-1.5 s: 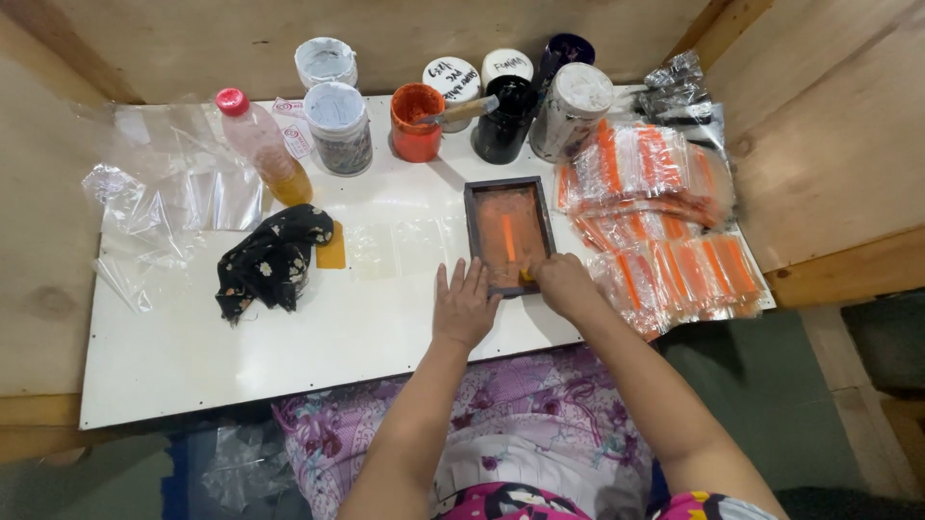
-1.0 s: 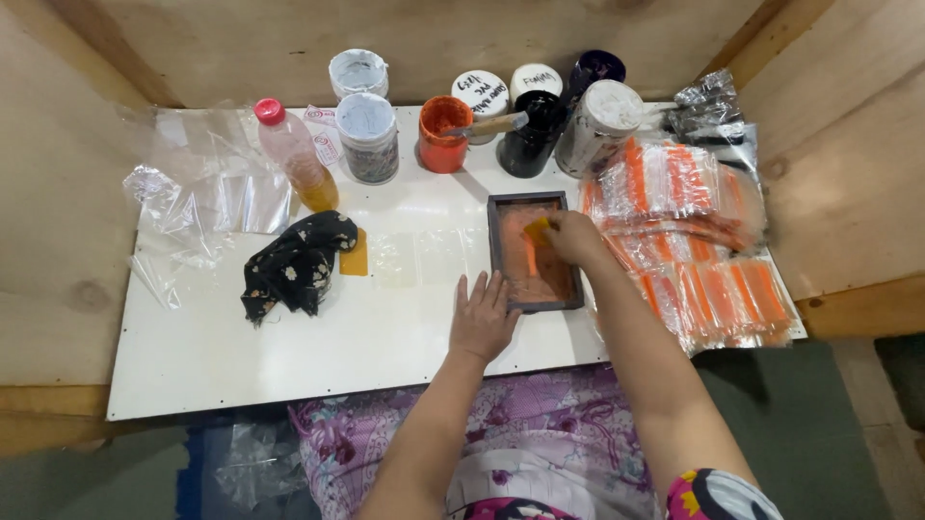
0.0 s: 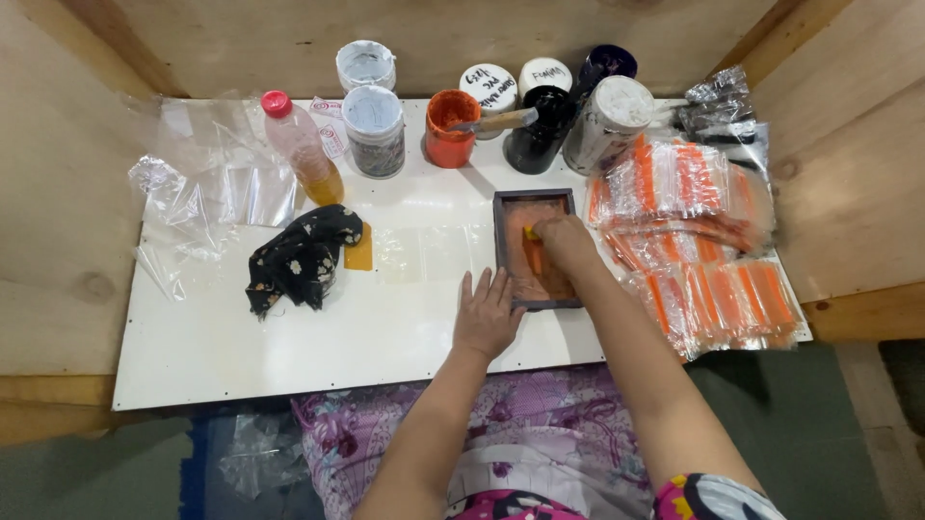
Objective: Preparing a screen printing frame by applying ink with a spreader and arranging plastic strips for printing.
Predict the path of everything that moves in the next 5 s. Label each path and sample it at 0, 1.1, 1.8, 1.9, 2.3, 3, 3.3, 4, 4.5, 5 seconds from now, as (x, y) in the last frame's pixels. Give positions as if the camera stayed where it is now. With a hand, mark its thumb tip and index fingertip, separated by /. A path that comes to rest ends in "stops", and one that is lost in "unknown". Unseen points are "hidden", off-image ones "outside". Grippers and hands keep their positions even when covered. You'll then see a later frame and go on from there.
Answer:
small yellow ink spreader: (532, 231) (533, 226) (542, 257) (539, 262) (551, 246) (517, 215) (527, 203) (528, 269) (551, 211) (549, 262)
right hand: (541, 236)/(536, 242) (543, 228)/(538, 230) (542, 267)/(539, 257) (542, 265)/(537, 264) (564, 249)/(560, 246) (527, 212)/(521, 218) (535, 208)/(529, 204) (541, 276)/(533, 275) (558, 212)/(548, 210) (567, 267)/(556, 267)

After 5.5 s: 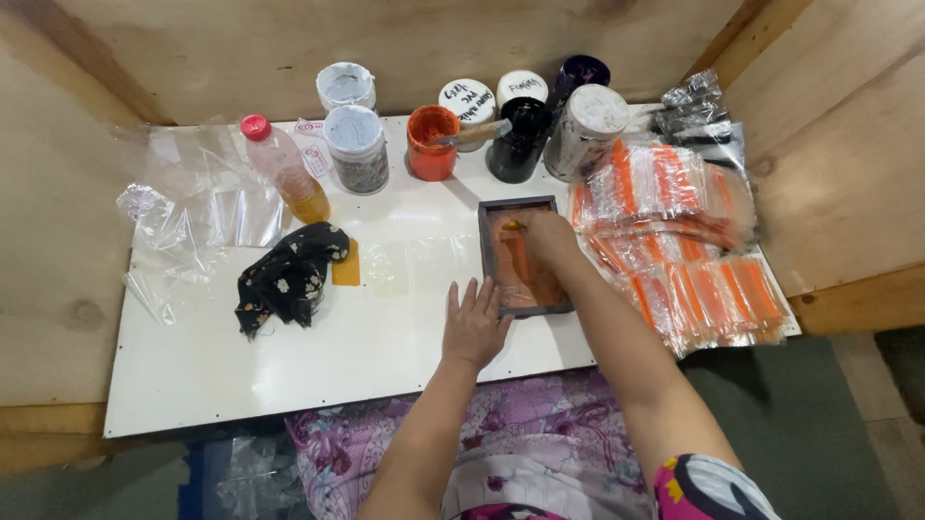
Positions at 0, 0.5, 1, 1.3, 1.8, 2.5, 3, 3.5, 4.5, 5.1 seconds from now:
small yellow ink spreader: (513, 227) (504, 256) (515, 238) (519, 290) (504, 220) (520, 246) (514, 233) (522, 297) (514, 245) (544, 254)
right hand: (524, 226)/(511, 221) (515, 251)/(505, 256) (523, 249)/(514, 243) (534, 297)/(523, 290) (515, 217)/(506, 218) (529, 260)/(527, 255) (526, 237)/(517, 235) (540, 300)/(539, 303) (527, 255)/(518, 255) (556, 257)/(548, 249)

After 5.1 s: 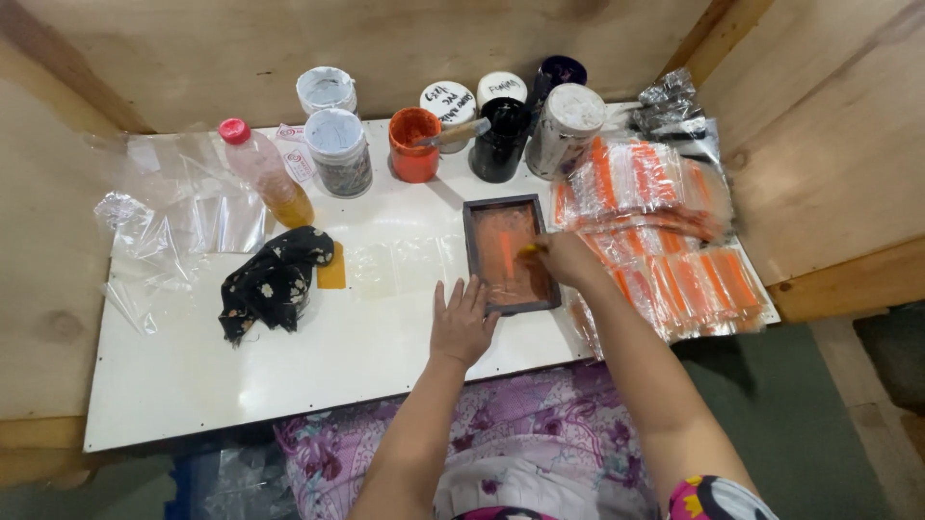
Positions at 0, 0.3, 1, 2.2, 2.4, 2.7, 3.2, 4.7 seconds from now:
small yellow ink spreader: (529, 251) (511, 209) (532, 295) (501, 298) (510, 300) (520, 297) (545, 292) (508, 216)
right hand: (541, 254)/(533, 247) (523, 214)/(510, 208) (551, 302)/(545, 301) (505, 303)/(507, 299) (510, 305)/(514, 302) (525, 297)/(534, 297) (551, 288)/(562, 295) (513, 219)/(505, 216)

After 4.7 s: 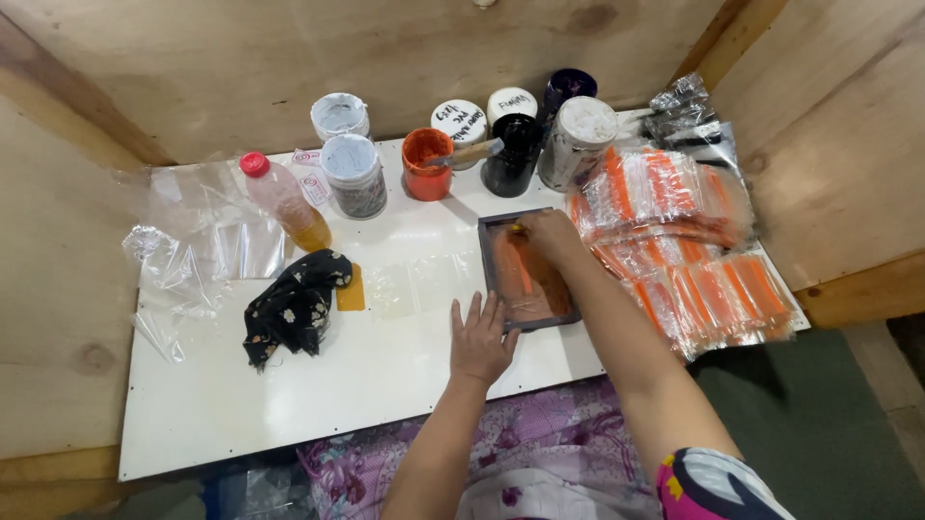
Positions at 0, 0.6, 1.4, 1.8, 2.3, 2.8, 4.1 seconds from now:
small yellow ink spreader: (517, 228) (522, 304) (530, 241) (538, 306) (513, 237) (526, 270) (517, 283)
right hand: (523, 231)/(515, 228) (527, 308)/(523, 302) (537, 240)/(528, 235) (546, 317)/(540, 312) (522, 234)/(511, 234) (523, 287)/(514, 281) (527, 283)/(518, 279)

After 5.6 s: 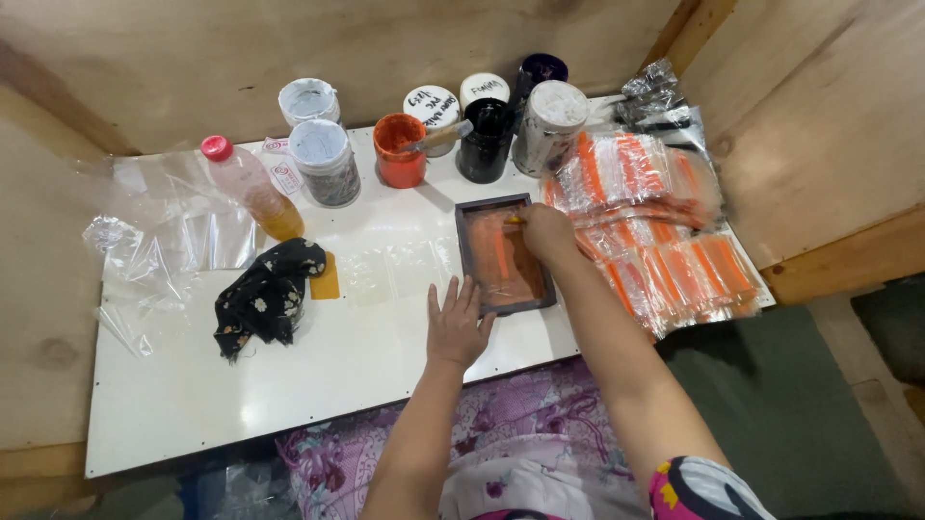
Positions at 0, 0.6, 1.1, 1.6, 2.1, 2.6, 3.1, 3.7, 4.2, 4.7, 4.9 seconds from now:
small yellow ink spreader: (513, 220) (517, 272) (485, 218) (495, 210) (489, 242) (515, 291) (521, 298) (521, 298) (515, 281) stops
left hand: (495, 312)/(479, 289) (492, 311)/(477, 289) (494, 313)/(479, 290) (494, 314)/(478, 290) (491, 314)/(478, 290) (492, 312)/(477, 287) (460, 315)/(436, 286) (425, 317)/(398, 295) (429, 318)/(412, 294) (518, 342)/(508, 306) (514, 338)/(505, 305)
right hand: (530, 223)/(520, 219) (536, 272)/(529, 278) (495, 221)/(491, 219) (508, 212)/(499, 214) (508, 241)/(502, 243) (530, 296)/(528, 301) (501, 332)/(499, 319) (488, 324)/(491, 303) (526, 279)/(512, 264) (522, 273)/(505, 260) (519, 276)/(507, 260)

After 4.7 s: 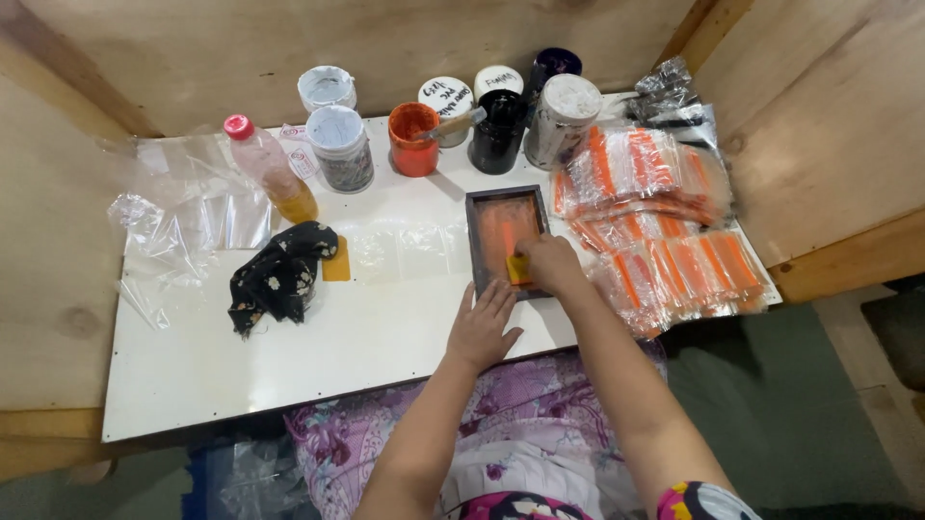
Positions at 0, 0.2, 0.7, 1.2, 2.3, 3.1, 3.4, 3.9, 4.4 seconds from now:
small yellow ink spreader: (517, 269) (516, 266) (519, 267) (514, 284) (209, 320) (277, 301) (300, 302) (301, 298) (324, 290)
black floral cloth: (280, 274) (280, 274) (280, 274) (280, 274) (272, 268) (324, 283) (315, 286) stops
left hand: (523, 330)/(514, 294) (519, 326)/(512, 293) (516, 324)/(511, 292) (506, 307)/(504, 300) (257, 312)/(252, 300) (322, 301)/(305, 288) (338, 297)/(331, 281) (336, 300)/(336, 285) (356, 289)/(347, 275)
right hand: (530, 263)/(514, 250) (526, 267)/(515, 250) (526, 271)/(518, 253) (522, 290)/(521, 295) (268, 316)/(260, 308) (370, 293)/(363, 296) (351, 319)/(352, 300) (348, 316)/(346, 302) (345, 293)/(339, 288)

